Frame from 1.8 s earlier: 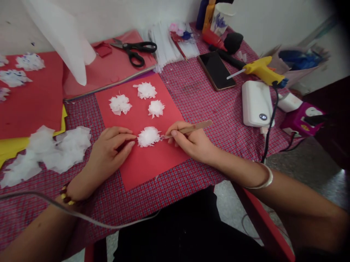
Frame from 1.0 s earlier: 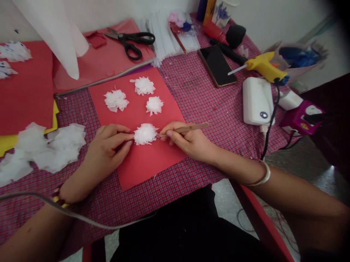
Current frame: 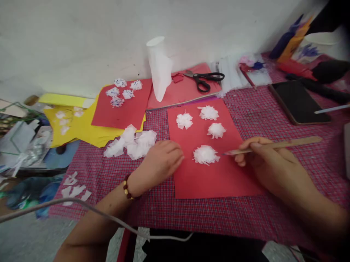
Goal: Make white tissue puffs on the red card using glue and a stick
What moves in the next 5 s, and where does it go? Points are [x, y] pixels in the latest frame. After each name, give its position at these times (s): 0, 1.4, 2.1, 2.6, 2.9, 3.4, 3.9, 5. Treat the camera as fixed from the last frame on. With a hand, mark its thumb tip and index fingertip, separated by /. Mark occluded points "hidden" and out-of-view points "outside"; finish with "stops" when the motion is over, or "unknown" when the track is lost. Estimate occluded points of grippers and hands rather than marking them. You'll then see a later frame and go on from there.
wooden stick: [272, 146] [268, 141] [269, 141] [271, 142] [284, 151] [275, 151] [294, 152] [309, 168]
small white tissue piece: hidden hidden [126, 142] [149, 136] [205, 140] [212, 141] [219, 145] hidden
left hand: [183, 156]/[183, 157] [152, 150]/[154, 142] [130, 144]/[129, 141] [147, 136]/[141, 136] [210, 150]/[205, 144] [217, 151]/[218, 147] [218, 145]/[221, 148] [221, 152]/[227, 147]
right hand: [249, 143]/[242, 150] [247, 138]/[242, 142] [247, 136]/[242, 141] [246, 137]/[243, 143] [265, 145]/[247, 144] [253, 146]/[241, 146] [273, 148]/[252, 148] [301, 160]/[262, 159]

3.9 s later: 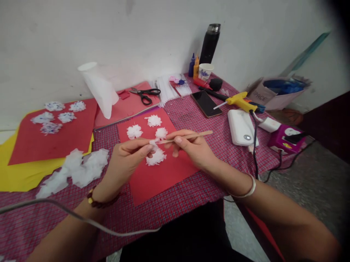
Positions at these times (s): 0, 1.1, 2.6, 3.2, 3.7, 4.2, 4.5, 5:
wooden stick: [185, 138] [185, 145] [178, 166] [170, 180] [186, 160] [179, 165] [171, 169] [180, 161]
left hand: [152, 146]/[154, 148] [146, 151]/[148, 146] [159, 154]/[155, 156] stops
right hand: [174, 138]/[167, 142] [174, 142]/[166, 147] [169, 167]/[161, 166] [164, 178]/[160, 175] [177, 159]/[170, 163] [168, 167]/[161, 165] [164, 170]/[160, 167] [170, 164]/[163, 163]

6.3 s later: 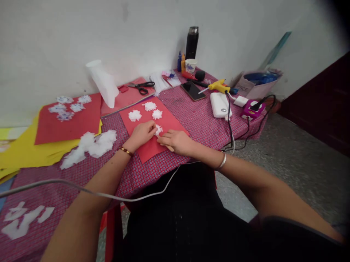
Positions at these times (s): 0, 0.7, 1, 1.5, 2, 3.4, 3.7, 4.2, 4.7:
wooden stick: [166, 145] [178, 124] [185, 116] [191, 129] [183, 113] [162, 118] [163, 109] [170, 102] [177, 102]
left hand: [156, 129]/[154, 132] [153, 127]/[154, 129] [146, 125]/[147, 126] [153, 133]/[155, 132] [152, 144]/[157, 140] [157, 150]/[159, 142] [154, 146]/[157, 142] [126, 133]/[122, 129] unknown
right hand: [161, 145]/[159, 144] [172, 122]/[167, 130] [179, 120]/[175, 127] [184, 132]/[181, 137] [176, 120]/[171, 125] [164, 129]/[161, 133] [169, 118]/[169, 123] [174, 111]/[172, 113] [173, 109]/[172, 113]

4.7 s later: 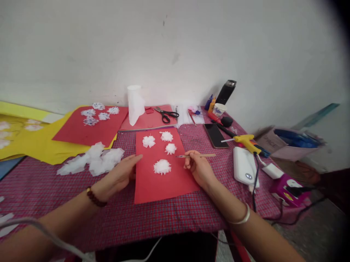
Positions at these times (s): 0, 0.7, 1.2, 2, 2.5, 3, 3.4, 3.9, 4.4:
wooden stick: [197, 156] [203, 151] [195, 143] [187, 136] stops
red pencil: [192, 117] [192, 117] [192, 117] [190, 115] [191, 121] [179, 135] [174, 137] [176, 138] [178, 139]
right hand: [189, 153]/[186, 155] [193, 150]/[189, 151] [196, 143]/[189, 138] [193, 123]/[193, 124] [187, 127]/[186, 127] [170, 134]/[169, 138] [168, 135]/[166, 139] [171, 135]/[169, 139] [171, 137]/[171, 140]

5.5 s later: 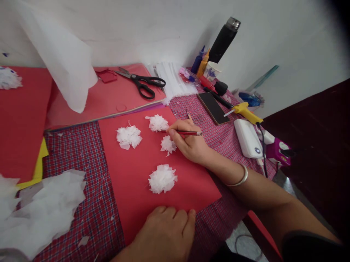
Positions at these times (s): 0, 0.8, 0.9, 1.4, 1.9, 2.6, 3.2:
red pencil: [183, 132] [184, 134] [183, 135] [184, 141] [189, 143] [202, 145] [199, 162]
left hand: [186, 222]/[194, 213] [153, 147]/[154, 141] [155, 148]/[155, 143] [152, 145]/[152, 145] [151, 145]/[152, 146] [151, 146]/[152, 148] [147, 143]/[151, 149]
right hand: [170, 130]/[169, 137] [172, 131]/[171, 138] [172, 132]/[171, 139] [172, 138]/[170, 143] [178, 140]/[177, 148] [188, 141]/[184, 146] [186, 159]/[180, 162]

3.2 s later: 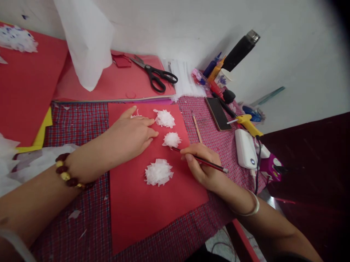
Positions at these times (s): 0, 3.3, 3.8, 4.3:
red pencil: [199, 159] outside outside outside
left hand: [151, 134]/[152, 140] [150, 134]/[146, 146] unknown
right hand: [187, 155]/[181, 156] [161, 257]/outside outside outside

